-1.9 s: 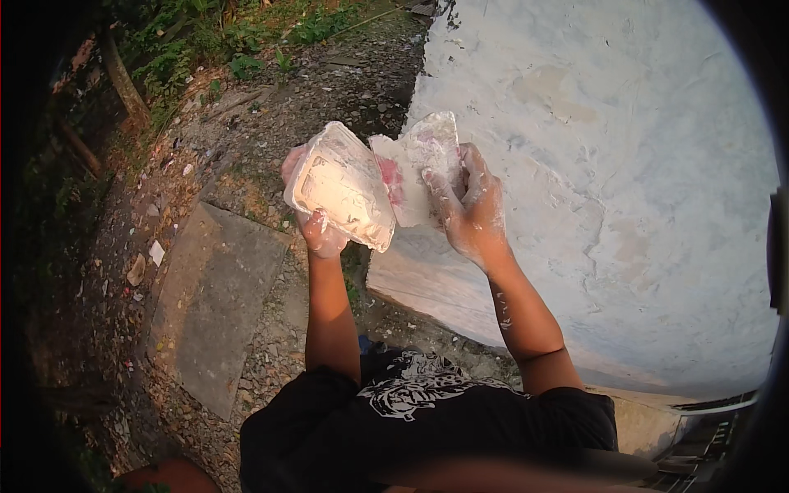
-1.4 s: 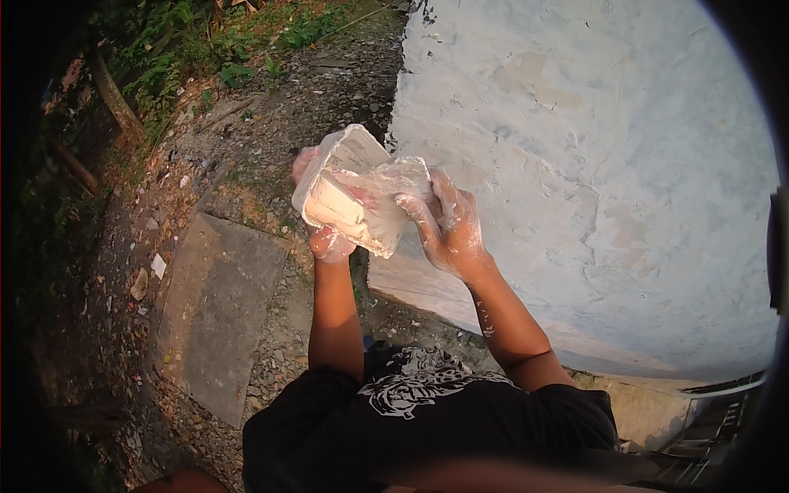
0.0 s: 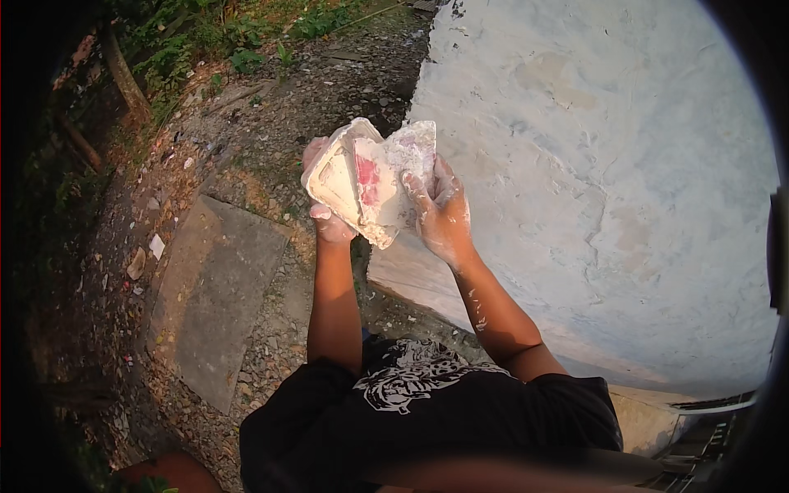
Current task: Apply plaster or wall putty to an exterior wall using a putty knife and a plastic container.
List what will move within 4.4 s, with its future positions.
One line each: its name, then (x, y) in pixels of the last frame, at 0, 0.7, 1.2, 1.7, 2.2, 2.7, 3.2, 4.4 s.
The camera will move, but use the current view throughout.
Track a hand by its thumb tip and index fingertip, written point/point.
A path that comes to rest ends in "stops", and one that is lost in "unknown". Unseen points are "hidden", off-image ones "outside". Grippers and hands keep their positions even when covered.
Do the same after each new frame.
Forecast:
plastic putty container: (341, 181) (370, 173) (347, 186) (309, 168) (277, 195) (285, 192) (278, 198) (277, 201)
wide plaster-covered putty scraper: (394, 176) (412, 194) (433, 161) (444, 30) (446, 30) (411, 70) (420, 77) (418, 107)
left hand: (315, 214)/(323, 137) (375, 191)/(358, 136) (318, 184)/(314, 153) (269, 173)/(278, 140) (233, 207)/(247, 173) (240, 203)/(248, 168) (239, 209)/(244, 175) (239, 213)/(244, 182)
right hand: (408, 179)/(420, 158) (424, 182)/(418, 173) (448, 159)/(436, 142) (460, 59)/(436, 21) (452, 55)/(445, 31) (401, 90)/(393, 67) (412, 101)/(404, 88) (414, 137)/(407, 111)

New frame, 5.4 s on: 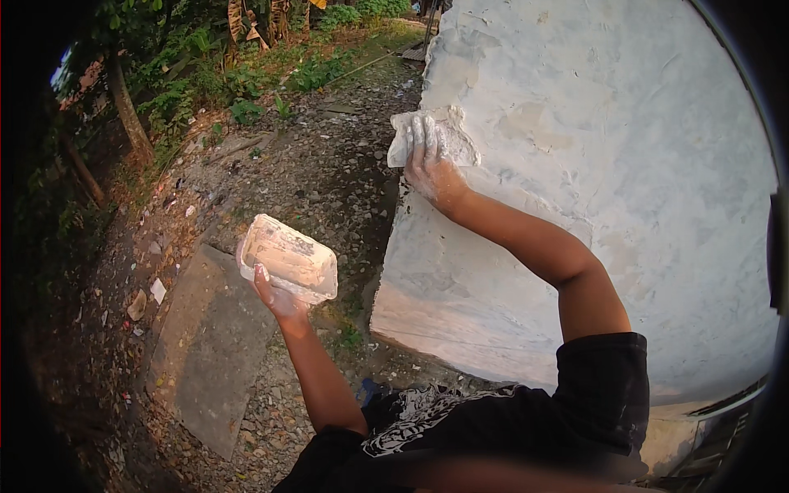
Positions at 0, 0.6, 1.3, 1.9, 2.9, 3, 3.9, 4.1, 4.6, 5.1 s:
plastic putty container: (290, 259) (285, 263) (336, 238) (394, 227) (383, 235) (387, 237) (370, 219) (339, 211) (315, 220) (310, 224)
wide plaster-covered putty scraper: (433, 138) (423, 128) (444, 213) (468, 234) (456, 257) (453, 257) (497, 159) (497, 66) (418, 86) (419, 74)
left hand: (253, 268)/(256, 239) (249, 271)/(255, 243) (296, 244)/(305, 212) (356, 220)/(372, 197) (377, 267)/(332, 200) (384, 274)/(337, 204) (326, 222)/(335, 189) (283, 223)/(299, 185) (261, 234)/(275, 197) (256, 241)/(271, 203)
right hand: (418, 171)/(410, 152) (410, 152)/(398, 130) (449, 211)/(444, 201) (467, 246)/(468, 237) (470, 249)/(462, 239) (467, 247)/(461, 237) (503, 166)/(516, 151) (487, 92)/(514, 64) (408, 103)/(404, 97) (421, 98)/(411, 87)

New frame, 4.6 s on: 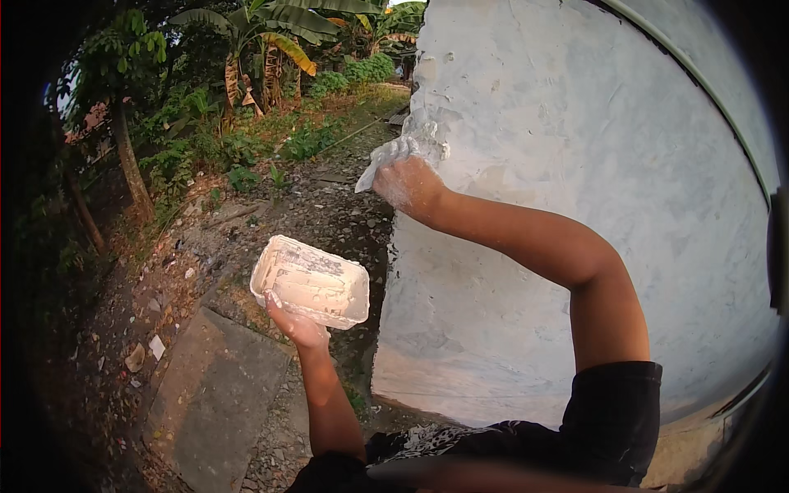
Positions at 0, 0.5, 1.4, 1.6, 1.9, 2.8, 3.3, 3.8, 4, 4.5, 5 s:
plastic putty container: (311, 282) (306, 286) (309, 291) (305, 288) (298, 293) (309, 286) (307, 220) (301, 230) (296, 234) (283, 258) (297, 256)
wide plaster-covered putty scraper: (397, 157) (398, 144) (438, 49) (391, 144) (426, 61) (402, 157) (428, 44) outside (415, 92) (478, 41) (474, 108)
left hand: (262, 293)/(273, 261) (257, 299)/(270, 266) (255, 306)/(269, 270) (255, 304)/(266, 271) (253, 309)/(262, 274) (262, 294)/(277, 263) (243, 232)/(265, 198) (245, 238)/(264, 205) (236, 252)/(255, 216) (226, 279)/(244, 238) (237, 271)/(256, 232)
right hand: (389, 173)/(386, 168) (401, 167)/(392, 157) (420, 79)/(412, 56) (382, 176)/(370, 169) (417, 99)/(412, 74) (392, 179)/(387, 170) (405, 73)/(402, 62) outside (402, 121)/(399, 115) (481, 65)/(483, 63) (492, 124)/(485, 120)

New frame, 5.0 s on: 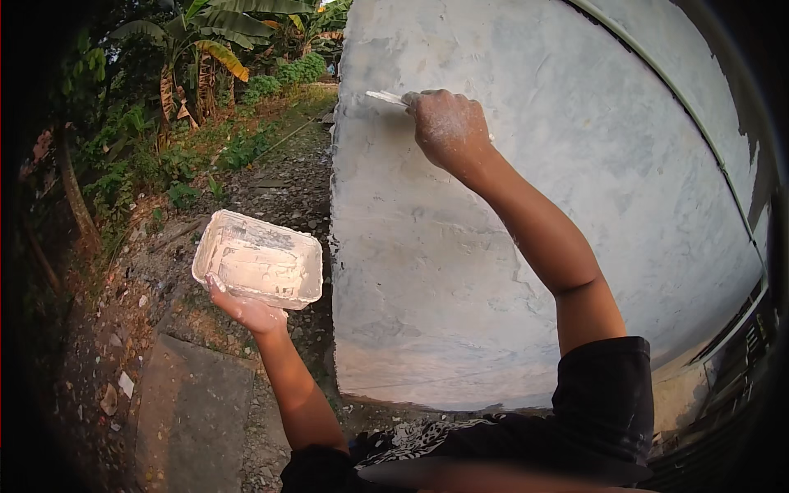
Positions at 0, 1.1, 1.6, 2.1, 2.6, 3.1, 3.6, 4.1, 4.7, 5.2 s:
plastic putty container: (258, 259) (269, 272) (269, 277) (278, 273) (281, 271) (273, 283) (282, 291) (316, 286) (302, 289) (317, 295)
wide plaster-covered putty scraper: (411, 104) (380, 209) (399, 158) (440, 182) (427, 208) (378, 221) (371, 241) (395, 257) (404, 306) (408, 321)
left hand: (204, 281)/(216, 242) (220, 280)/(234, 254) (225, 283)/(236, 257) (232, 276)/(247, 251) (233, 273)/(249, 251) (234, 283)/(244, 265) (239, 296)/(250, 274) (269, 289)/(285, 264) (241, 287)/(271, 254) (257, 280)/(308, 241)
right hand: (427, 117)/(420, 114) (377, 220)/(372, 196) (394, 168)/(390, 141) (432, 203)/(424, 171) (435, 225)/(422, 199) (374, 234)/(371, 211) (370, 239)/(365, 238) (396, 260)/(394, 256) (410, 313)/(400, 297) (425, 335)/(403, 316)

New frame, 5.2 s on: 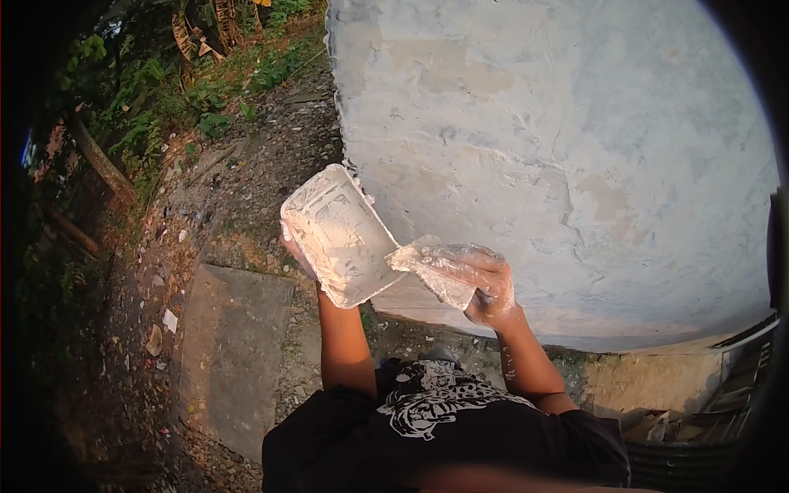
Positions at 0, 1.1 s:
plastic putty container: (341, 235) (366, 249)
wide plaster-covered putty scraper: (441, 269) (432, 224)
left hand: (274, 225)/(331, 176) (296, 225)/(340, 198)
right hand: (459, 284)/(435, 266) (440, 241)/(429, 223)

